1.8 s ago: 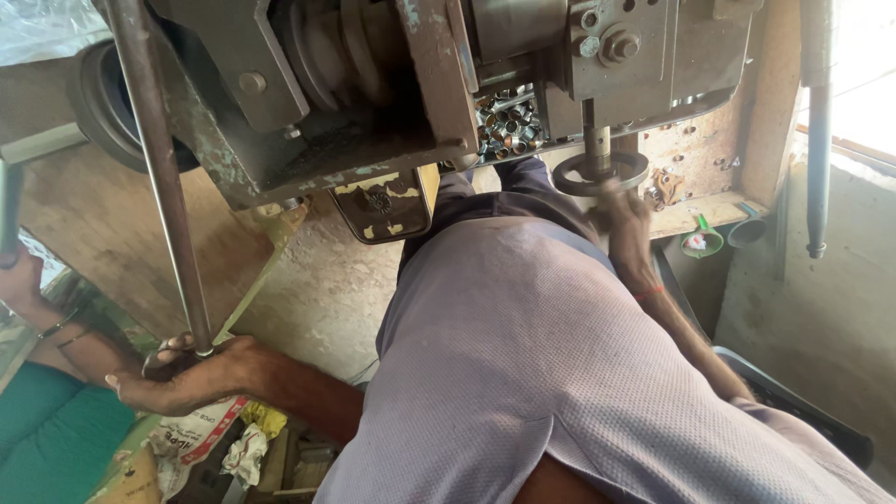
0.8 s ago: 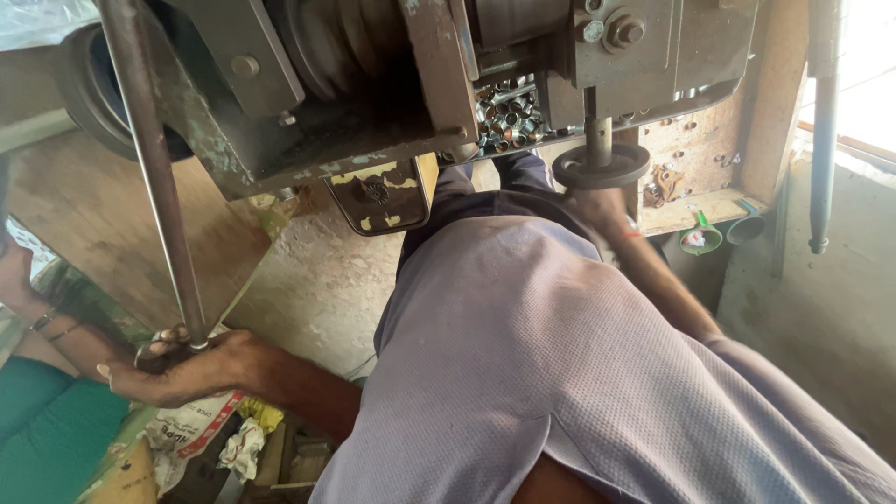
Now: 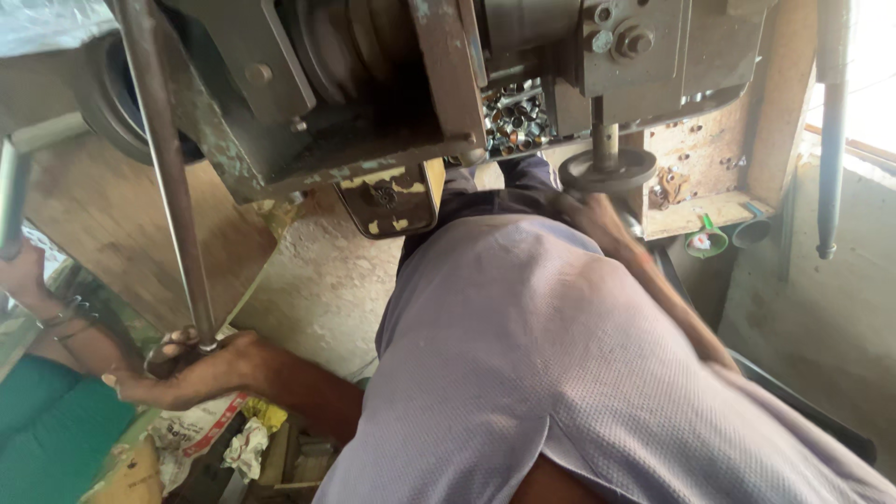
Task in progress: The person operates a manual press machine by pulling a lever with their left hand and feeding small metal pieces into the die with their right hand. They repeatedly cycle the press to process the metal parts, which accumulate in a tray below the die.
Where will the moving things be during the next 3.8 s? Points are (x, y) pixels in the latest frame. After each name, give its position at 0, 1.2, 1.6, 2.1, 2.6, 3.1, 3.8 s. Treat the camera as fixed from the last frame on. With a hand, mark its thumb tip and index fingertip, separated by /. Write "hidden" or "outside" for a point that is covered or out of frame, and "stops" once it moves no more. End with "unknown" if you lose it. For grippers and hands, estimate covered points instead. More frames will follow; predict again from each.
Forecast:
left hand: (108, 383)/(112, 356) (114, 379)/(123, 354) (111, 378)/(110, 352) (122, 378)/(124, 356) (103, 376)/(115, 350) (110, 375)/(130, 350) (112, 372)/(115, 346)
right hand: (573, 197)/(576, 183) (638, 172)/(612, 197) (629, 180)/(617, 180) (580, 179)/(576, 171) (574, 180)/(572, 172) (680, 154)/(627, 177) (569, 188)/(578, 188)

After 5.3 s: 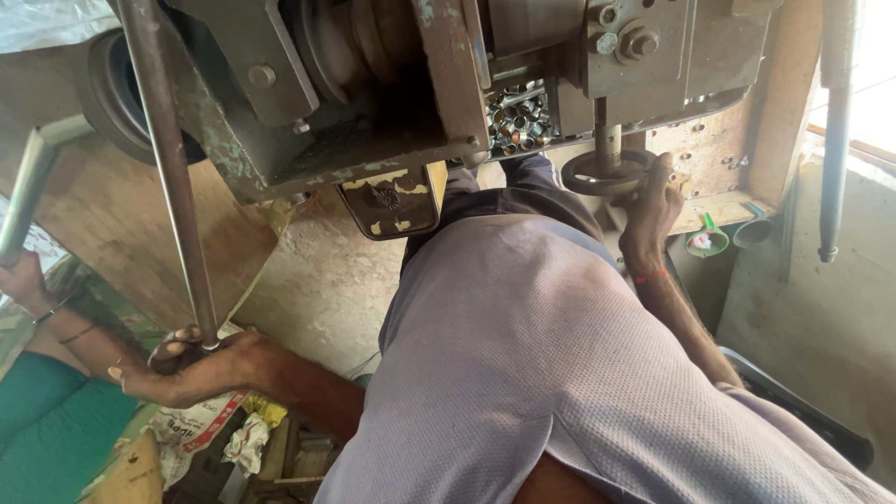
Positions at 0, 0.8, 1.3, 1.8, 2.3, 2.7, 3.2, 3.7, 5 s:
right hand: (670, 162)/(625, 171) (581, 186)/(573, 199) (572, 200)/(570, 192) (605, 201)/(601, 191) (664, 165)/(620, 180) (699, 163)/(650, 197) (584, 179)/(581, 187) (598, 181)/(591, 173) (697, 168)/(649, 203)

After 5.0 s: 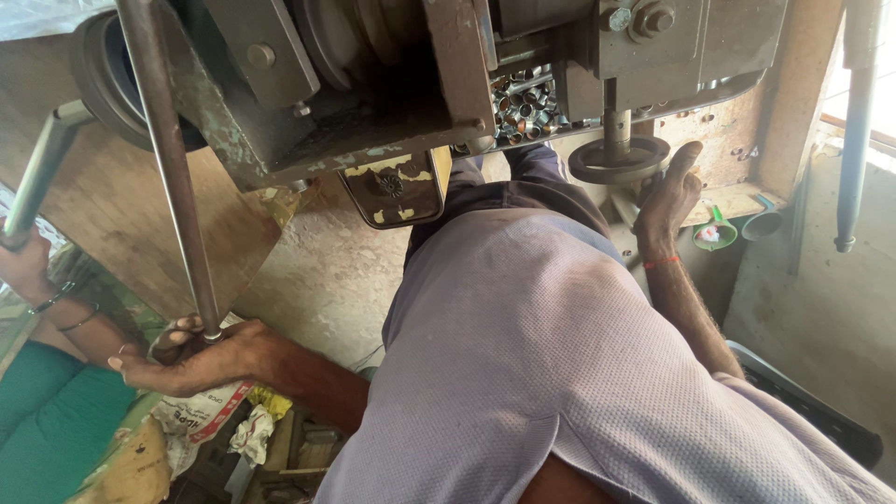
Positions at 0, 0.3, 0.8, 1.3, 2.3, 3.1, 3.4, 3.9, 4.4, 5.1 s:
right hand: (703, 148)/(654, 187) (642, 171)/(621, 198) (601, 194)/(600, 194) (579, 187)/(577, 190) (707, 139)/(657, 181) (632, 183)/(620, 188) (608, 161)/(597, 150) (624, 158)/(623, 147) (689, 140)/(637, 157) (574, 175)/(579, 179)

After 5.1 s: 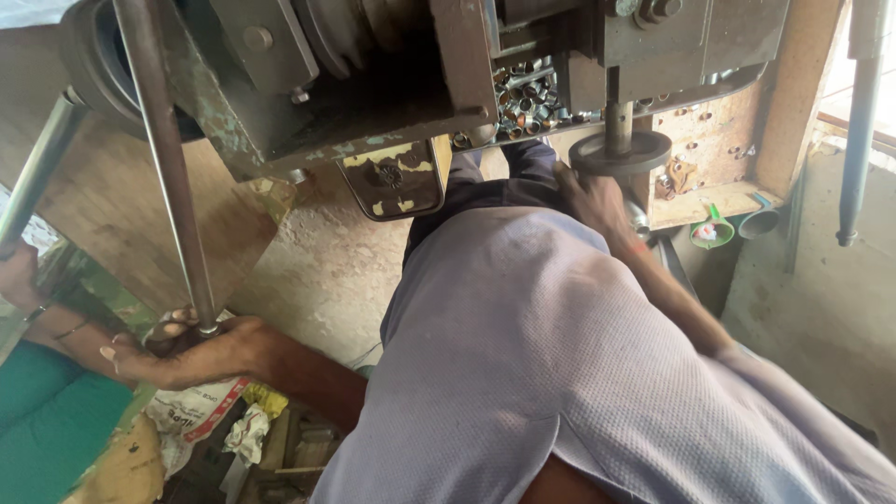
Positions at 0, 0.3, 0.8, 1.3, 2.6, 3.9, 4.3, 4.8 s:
right hand: (572, 171)/(577, 176) (629, 182)/(623, 183) (589, 168)/(586, 159) (587, 172)/(582, 178) (646, 161)/(635, 170) (592, 183)/(589, 181) (581, 168)/(581, 167) (704, 132)/(648, 163)

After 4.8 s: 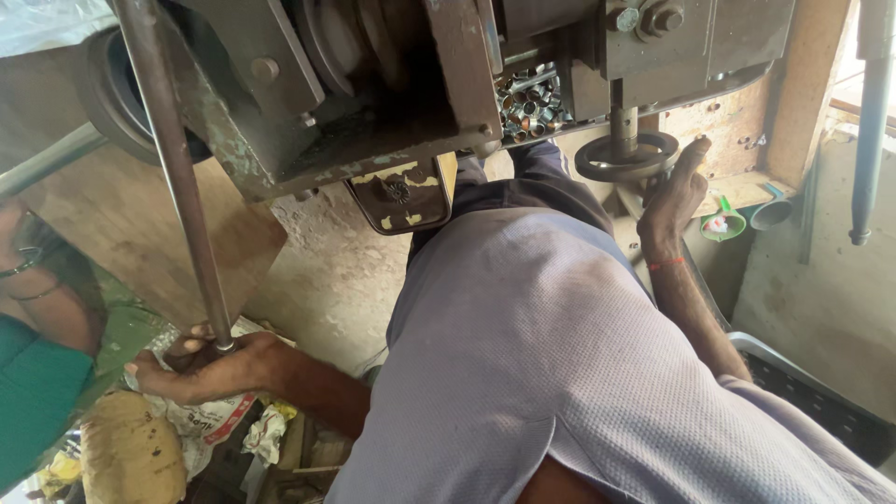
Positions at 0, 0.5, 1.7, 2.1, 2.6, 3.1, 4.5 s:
right hand: (711, 144)/(656, 173) (683, 152)/(642, 184) (614, 190)/(608, 184) (619, 170)/(601, 184) (709, 144)/(658, 185) (579, 170)/(583, 173) (650, 156)/(618, 173)

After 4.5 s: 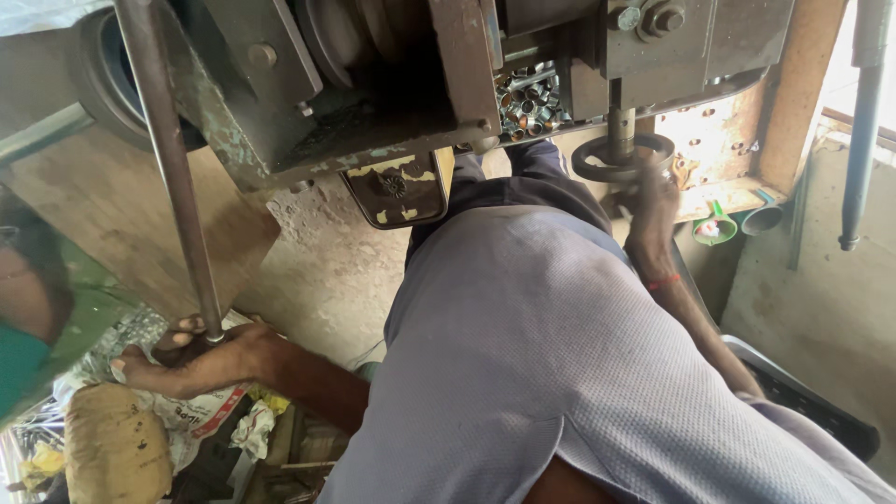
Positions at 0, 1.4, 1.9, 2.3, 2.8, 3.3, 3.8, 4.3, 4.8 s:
left hand: (121, 366)/(126, 345) (131, 373)/(127, 349) (115, 370)/(123, 340) (121, 361)/(128, 338) (122, 361)/(127, 336) (121, 365)/(126, 342) (139, 373)/(142, 342) (124, 359)/(129, 334) (124, 357)/(132, 335)
right hand: (650, 156)/(617, 172) (579, 182)/(579, 175) (621, 178)/(611, 171) (636, 160)/(612, 175) (712, 144)/(660, 181) (578, 179)/(588, 182) (593, 163)/(594, 168) (632, 167)/(627, 163) (698, 147)/(646, 155)

